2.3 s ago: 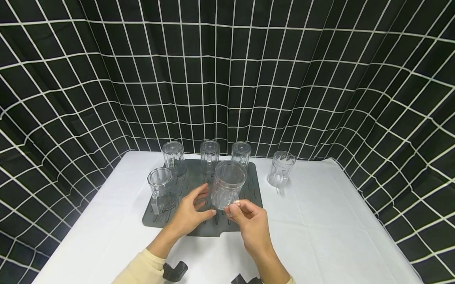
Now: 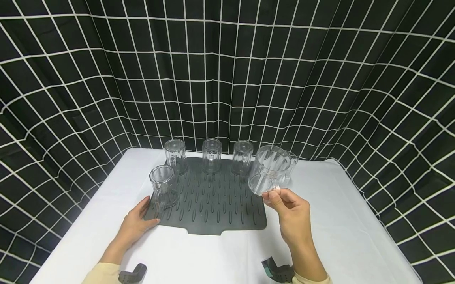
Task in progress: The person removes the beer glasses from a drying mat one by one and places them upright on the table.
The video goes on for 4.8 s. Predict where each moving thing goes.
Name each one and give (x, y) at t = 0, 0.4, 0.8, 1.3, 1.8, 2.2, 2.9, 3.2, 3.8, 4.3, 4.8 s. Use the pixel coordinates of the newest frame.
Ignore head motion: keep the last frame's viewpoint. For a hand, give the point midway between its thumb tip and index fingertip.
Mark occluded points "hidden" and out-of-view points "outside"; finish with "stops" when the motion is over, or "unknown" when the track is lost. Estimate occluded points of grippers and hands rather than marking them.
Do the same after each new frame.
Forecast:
clear glass beer mug: (269, 171) (286, 163) (307, 155) (322, 153) (320, 156) (314, 161) (310, 167) stops
right hand: (274, 194) (292, 185) (315, 175) (329, 169) (327, 170) (322, 173) (319, 177) (318, 179) (317, 180) (328, 177) (346, 180)

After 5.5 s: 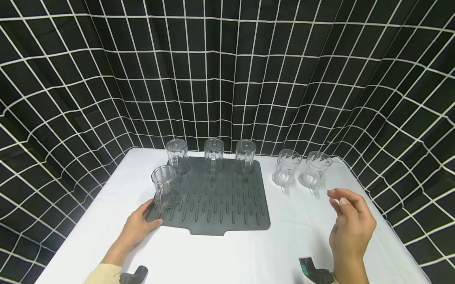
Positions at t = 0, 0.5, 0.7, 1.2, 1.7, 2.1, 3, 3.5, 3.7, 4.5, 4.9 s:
right hand: (345, 192) (307, 191) (293, 188) (264, 188) (241, 187) (219, 190) (184, 193) (173, 196) (169, 197) (160, 200) (163, 199)

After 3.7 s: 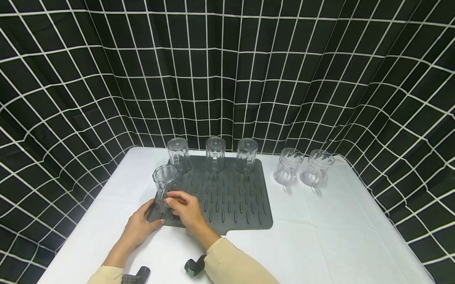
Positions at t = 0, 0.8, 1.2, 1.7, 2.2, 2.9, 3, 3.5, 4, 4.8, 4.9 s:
clear glass beer mug: (168, 185) (168, 185) (170, 187) (175, 182) (199, 180) (230, 179) (236, 178) (248, 177) (251, 177) (254, 180) (253, 181)
right hand: (171, 197) (162, 200) (165, 199) (174, 198) (198, 202) (233, 198) (238, 196) (252, 193) (246, 199) (247, 205) (246, 206)

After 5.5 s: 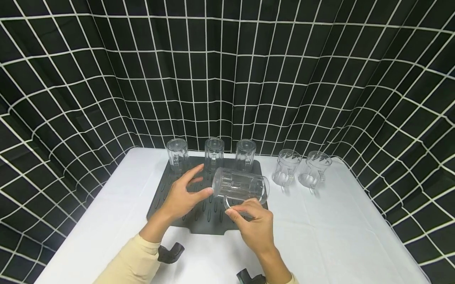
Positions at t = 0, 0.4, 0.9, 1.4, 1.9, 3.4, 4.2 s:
clear glass beer mug: (240, 186) (235, 189) (230, 189) (229, 182) (230, 182) (244, 183) (264, 181)
left hand: (211, 177) (221, 180) (218, 182) (216, 181) (220, 191) (220, 194) (184, 188)
right hand: (233, 212) (228, 217) (237, 207) (242, 203) (247, 199) (240, 209) (259, 207)

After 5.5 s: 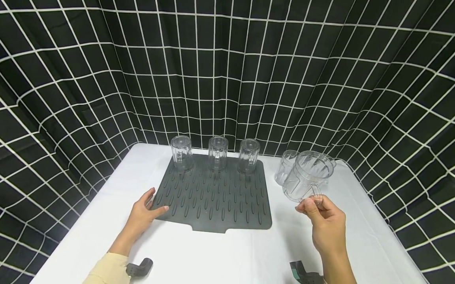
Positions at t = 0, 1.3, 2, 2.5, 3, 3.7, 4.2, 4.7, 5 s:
clear glass beer mug: (308, 177) (360, 162) (354, 170) (350, 175) stops
right hand: (310, 203) (370, 180) (362, 185) (358, 188) (359, 189) (361, 186) (382, 185) (397, 187) (399, 190)

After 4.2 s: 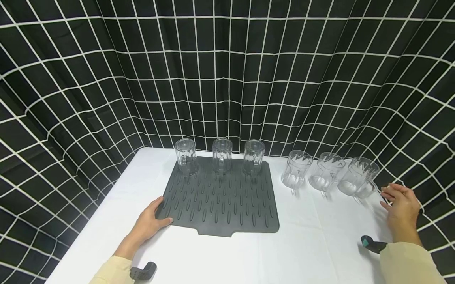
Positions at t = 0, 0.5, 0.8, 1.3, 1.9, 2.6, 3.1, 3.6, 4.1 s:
right hand: (395, 186) (412, 187) (413, 191) (394, 193) (353, 177) (305, 164) (291, 163) (280, 161) (270, 162)

